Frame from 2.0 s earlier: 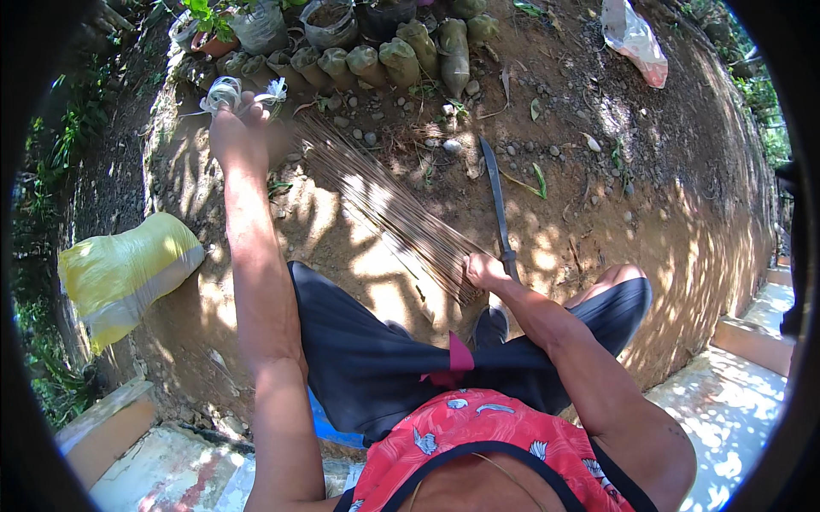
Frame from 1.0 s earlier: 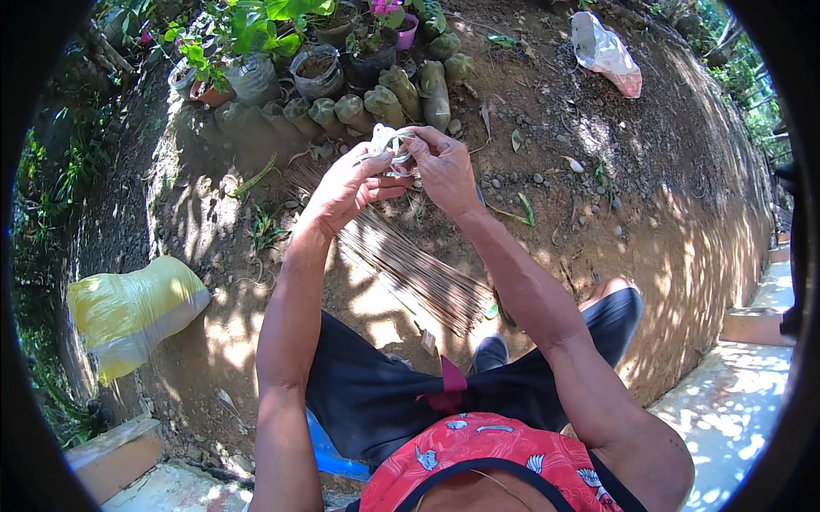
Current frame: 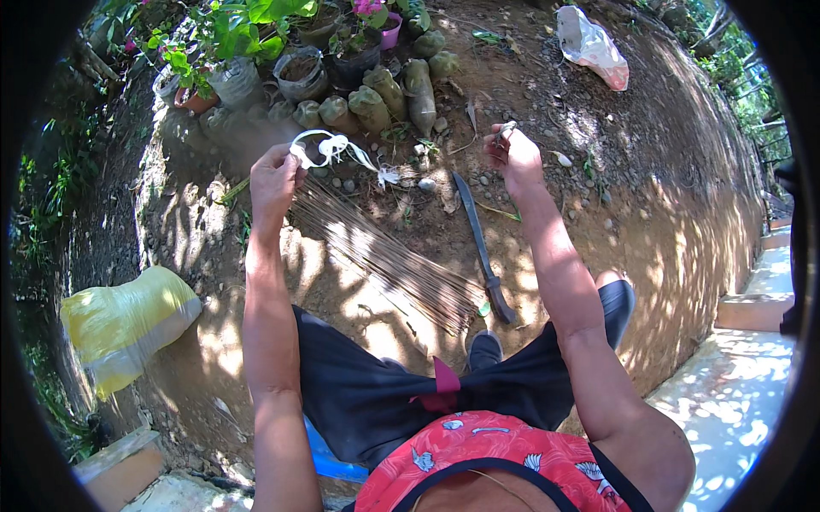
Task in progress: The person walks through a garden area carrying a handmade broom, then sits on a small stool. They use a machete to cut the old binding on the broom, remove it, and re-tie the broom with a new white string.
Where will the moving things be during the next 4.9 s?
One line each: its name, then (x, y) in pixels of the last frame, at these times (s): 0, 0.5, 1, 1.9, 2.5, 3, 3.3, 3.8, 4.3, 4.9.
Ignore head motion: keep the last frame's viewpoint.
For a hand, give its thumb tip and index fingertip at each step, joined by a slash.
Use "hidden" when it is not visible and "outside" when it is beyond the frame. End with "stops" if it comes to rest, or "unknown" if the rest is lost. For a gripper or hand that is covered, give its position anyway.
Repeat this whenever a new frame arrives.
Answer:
white string: (328, 147) (346, 169) (382, 151) (404, 171) (407, 185) (377, 195) (371, 178) (388, 172) (384, 170) (413, 225)
left hand: (305, 148)/(310, 148) (335, 160)/(345, 163) (320, 149)/(341, 152) (363, 171)/(352, 177) (396, 196)/(389, 170) (324, 154)/(320, 152) (301, 157)/(297, 154) (284, 142)/(294, 143) (285, 171)/(279, 166) (422, 183)/(429, 195)
right hand: (509, 129)/(497, 127) (400, 161)/(395, 125) (438, 123)/(429, 129) (464, 145)/(469, 148) (410, 161)/(410, 168) (432, 200)/(427, 204) (447, 169)/(436, 175) (445, 165)/(445, 176) (447, 157)/(445, 171) (432, 184)/(428, 184)

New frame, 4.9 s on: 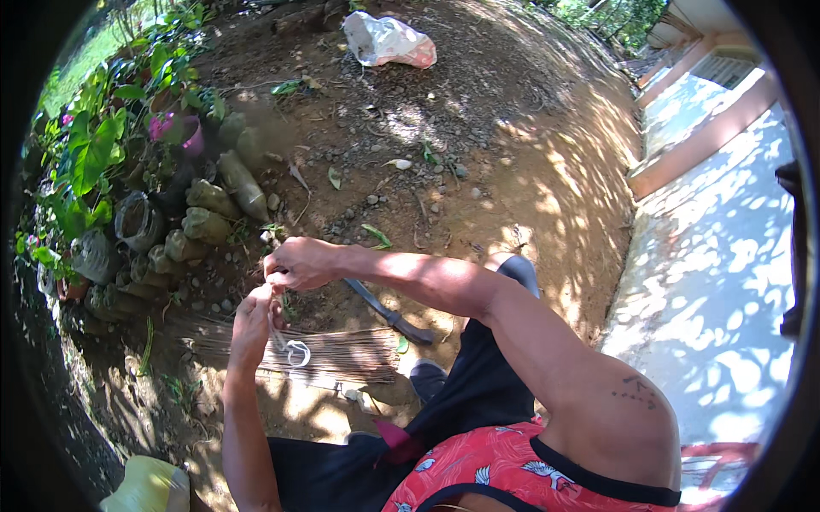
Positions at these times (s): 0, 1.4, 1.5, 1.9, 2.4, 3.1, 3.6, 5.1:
white string: (283, 326) (239, 281) (238, 281) (233, 292) (250, 301) (236, 311) (259, 291) (195, 296)
machete: (378, 306) (284, 247) (243, 263) (222, 294) (223, 290) (387, 196) (406, 280) (409, 271)
frayed white string scrap: hidden hidden hidden hidden hidden (275, 317) (308, 284) (308, 284)
left hand: (268, 286)/(281, 291) (228, 292)/(231, 292) (230, 288)/(234, 288) (231, 296)/(237, 300) (242, 283)/(257, 309) (233, 304)/(244, 308) (267, 277)/(272, 269) (168, 304)/(182, 295)
right hand: (276, 282)/(275, 281) (300, 245)/(297, 265) (275, 268)/(267, 277) (253, 298)/(243, 283) (271, 288)/(235, 274) (391, 206)/(403, 204) (402, 249)/(406, 243) (216, 319)/(213, 305)

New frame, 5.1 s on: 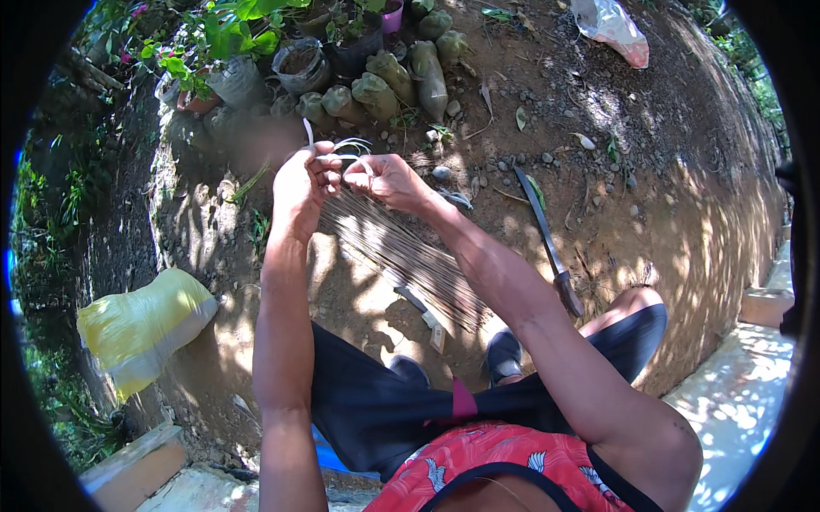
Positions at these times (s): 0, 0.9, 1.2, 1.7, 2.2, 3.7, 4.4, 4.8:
white string: (341, 152) (381, 260) (384, 267) (380, 252) (387, 248) (393, 275) (385, 286) (385, 288)
stick broom: (397, 253) (397, 253) (397, 253) (374, 240) (379, 245) (368, 244) (376, 255) (369, 256)
left hand: (306, 147)/(326, 146) (387, 278)/(391, 260) (374, 284)/(370, 283) (381, 271)/(383, 274) (387, 265)/(393, 260) (390, 261)/(389, 269) (386, 268)/(389, 275) (386, 271)/(391, 277)
right hand: (352, 184)/(354, 170) (385, 267)/(385, 265) (409, 247)/(409, 250) (406, 245)/(406, 243) (404, 243)/(406, 247) (410, 227)/(413, 223) (388, 282)/(395, 286) (390, 283)/(398, 291)

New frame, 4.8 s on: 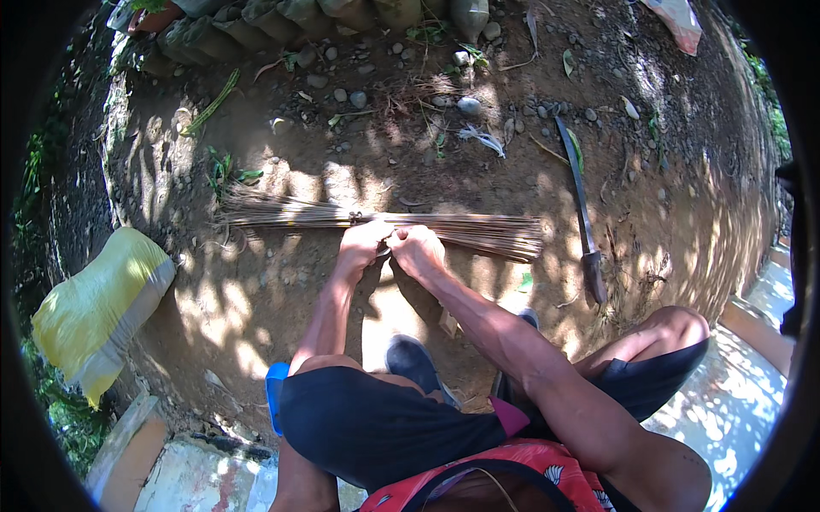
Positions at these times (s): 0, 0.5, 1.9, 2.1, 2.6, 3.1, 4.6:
white string: (384, 244) (390, 230) (392, 231) (398, 230) (399, 231) (394, 248) (403, 251)
stick broom: (382, 220) (376, 223) (367, 237) (374, 235) (376, 233) (374, 221) (383, 219)
left hand: (388, 224)/(394, 232) (384, 237)/(392, 240) (394, 252)/(383, 230) (401, 253)/(387, 217) (395, 245)/(398, 240) (385, 233)/(388, 241) (393, 232)/(401, 239)
right hand: (391, 238)/(400, 248) (399, 211)/(402, 222) (388, 201)/(393, 209) (390, 206)/(395, 212) (395, 192)/(400, 192) (394, 256)/(398, 259) (415, 195)/(417, 195)

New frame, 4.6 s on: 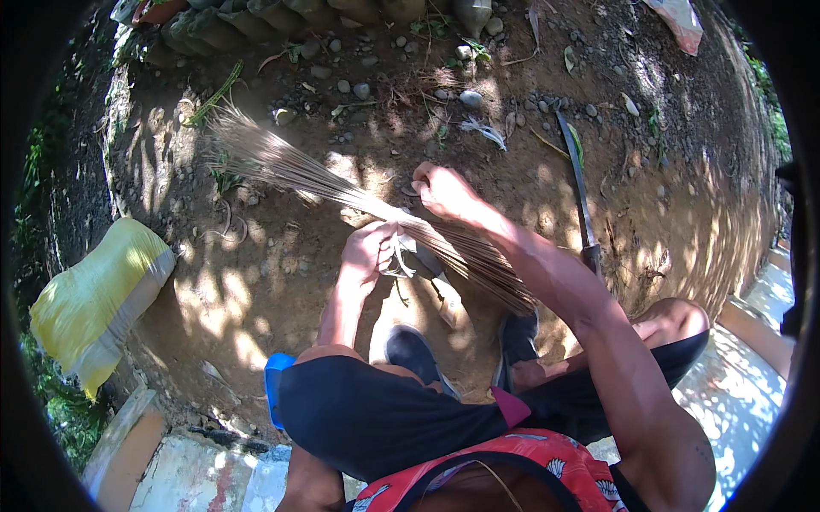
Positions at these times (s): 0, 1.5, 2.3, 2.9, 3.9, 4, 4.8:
white string: (401, 243) (393, 222) (394, 218) (408, 231) (395, 208) (393, 210) (394, 237)
left hand: (392, 224)/(400, 231) (395, 227)/(391, 217) (374, 232)/(378, 230) (401, 226)/(409, 213) (391, 220)/(390, 205) (390, 218)/(389, 204) (388, 223)/(393, 224)
right hand: (413, 187)/(415, 188) (401, 210)/(399, 209) (422, 203)/(426, 202) (423, 231)/(423, 225) (399, 205)/(396, 202) (399, 198)/(397, 197) (398, 222)/(390, 216)

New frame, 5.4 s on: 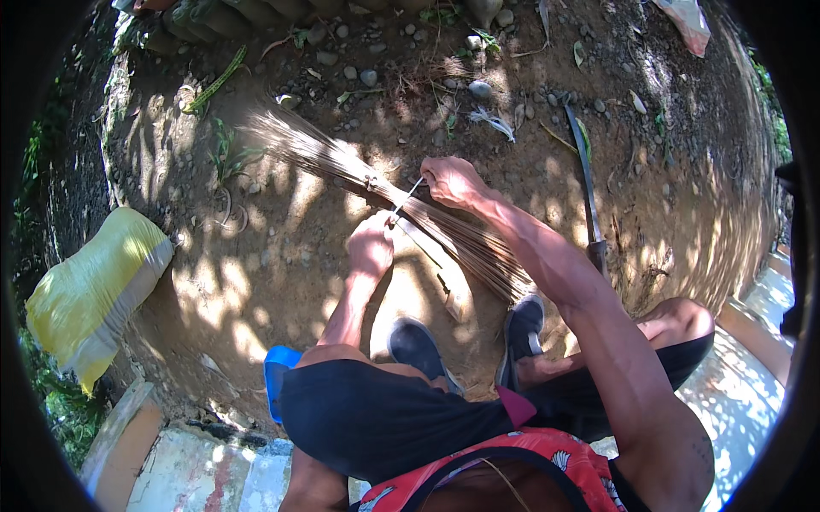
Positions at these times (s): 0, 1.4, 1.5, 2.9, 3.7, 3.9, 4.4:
white string: (402, 205) (388, 203) (382, 202) (399, 206) (399, 205) (395, 207) (394, 211)
stick broom: (393, 197) (383, 190) (377, 192) (385, 197) (391, 195) stops
left hand: (385, 232)/(389, 214) (397, 209)/(389, 189) (394, 208)/(386, 189) (389, 222)/(384, 212) (373, 214)/(376, 223) (376, 220)/(375, 233) (385, 224)/(383, 218)
right hand: (429, 178)/(432, 178) (395, 202)/(380, 191) (388, 198)/(385, 192) (415, 193)/(414, 193) (425, 187)/(428, 187) (426, 178)/(429, 177) (428, 200)/(428, 197)

